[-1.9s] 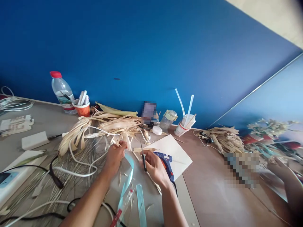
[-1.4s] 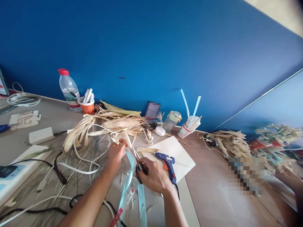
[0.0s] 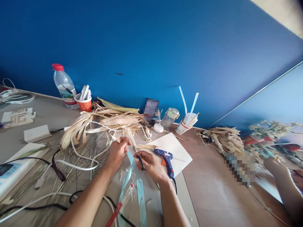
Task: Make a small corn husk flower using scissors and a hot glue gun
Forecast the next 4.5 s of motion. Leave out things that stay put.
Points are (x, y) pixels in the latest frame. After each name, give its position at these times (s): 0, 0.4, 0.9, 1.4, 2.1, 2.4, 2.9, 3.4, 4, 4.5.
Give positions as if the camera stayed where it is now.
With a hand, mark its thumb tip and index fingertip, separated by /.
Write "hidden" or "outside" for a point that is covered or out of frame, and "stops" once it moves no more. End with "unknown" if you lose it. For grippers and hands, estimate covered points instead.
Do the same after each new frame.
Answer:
black-handled scissors: (138, 157) (138, 156) (138, 157) (138, 156) (139, 156) (138, 156) (137, 154) (150, 152) (142, 156) (140, 154)
small bunch of corn husk pieces: (125, 136) (125, 135) (127, 136) (125, 136) (129, 139) (129, 138) (129, 138) (128, 135) (132, 140) (134, 142)
left hand: (131, 139)/(129, 143) (131, 139)/(129, 142) (130, 138)/(128, 142) (130, 140)/(128, 143) (132, 143)/(129, 146) (132, 142)/(129, 145) (135, 139)/(131, 142) (132, 138)/(128, 141) (138, 143)/(135, 146) (139, 144)/(135, 147)
right hand: (136, 160)/(134, 160) (135, 160)/(134, 158) (137, 161)/(134, 159) (137, 161)/(135, 159) (137, 159)/(134, 158) (133, 158)/(131, 157) (133, 156)/(131, 154) (146, 154)/(145, 150) (142, 157)/(145, 154) (151, 124)/(152, 114)

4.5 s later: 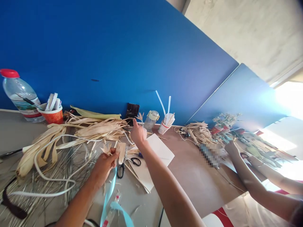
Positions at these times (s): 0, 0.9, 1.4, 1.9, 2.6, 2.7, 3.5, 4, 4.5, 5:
right hand: (134, 129)/(135, 119) (126, 113)/(142, 110) (125, 113)/(143, 110) (131, 127)/(130, 121) (137, 122)/(133, 117) (136, 123)/(133, 117) (136, 125)/(133, 120) (138, 122)/(135, 118) (125, 154)/(124, 147) (141, 147)/(143, 140)

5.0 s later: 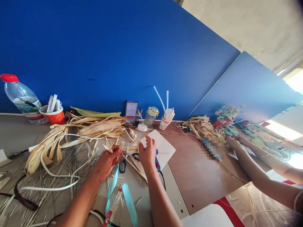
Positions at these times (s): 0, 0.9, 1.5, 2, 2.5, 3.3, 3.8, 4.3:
black-handled scissors: (127, 158) (127, 158) (127, 158) (127, 158) (127, 158) (126, 161) (125, 169) (127, 154)
right hand: (141, 143)/(143, 136) (128, 152)/(128, 152) (129, 147)/(130, 151) (128, 149)/(128, 152) (135, 149)/(134, 153) (125, 164)/(131, 158) (125, 174)/(128, 159) (131, 160)/(130, 158)

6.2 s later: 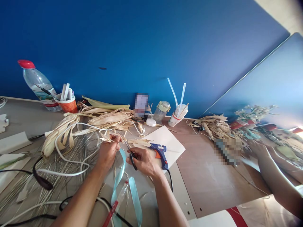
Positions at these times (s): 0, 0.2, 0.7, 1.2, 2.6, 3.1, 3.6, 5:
black-handled scissors: (130, 154) (130, 154) (131, 153) (132, 152) (139, 162) stops
right hand: (128, 160)/(127, 158) (128, 159)/(127, 160) (128, 159)/(126, 159) (131, 157)/(128, 155) (134, 166)/(132, 164) (133, 167)/(132, 164) (135, 167)/(133, 164) (133, 168)/(132, 166)

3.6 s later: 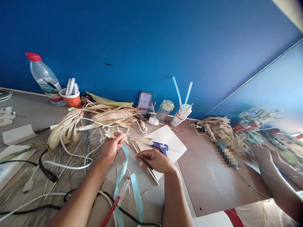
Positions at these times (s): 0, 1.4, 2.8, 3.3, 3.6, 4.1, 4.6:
black-handled scissors: (143, 160) (143, 160) (144, 159) (143, 159) (144, 162) (144, 155) (140, 153)
right hand: (138, 164)/(135, 161) (136, 165)/(134, 163) (137, 165)/(135, 162) (137, 164)/(135, 162) (139, 167)/(136, 163) (139, 159)/(139, 157) (136, 158)/(135, 155)

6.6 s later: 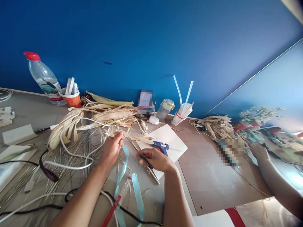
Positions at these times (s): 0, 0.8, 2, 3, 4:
black-handled scissors: (143, 158) (143, 157) (137, 151) (134, 151) (137, 149)
right hand: (138, 162)/(135, 160) (139, 163)/(136, 160) (133, 156)/(132, 152) (130, 155)/(129, 151) (132, 153)/(131, 151)

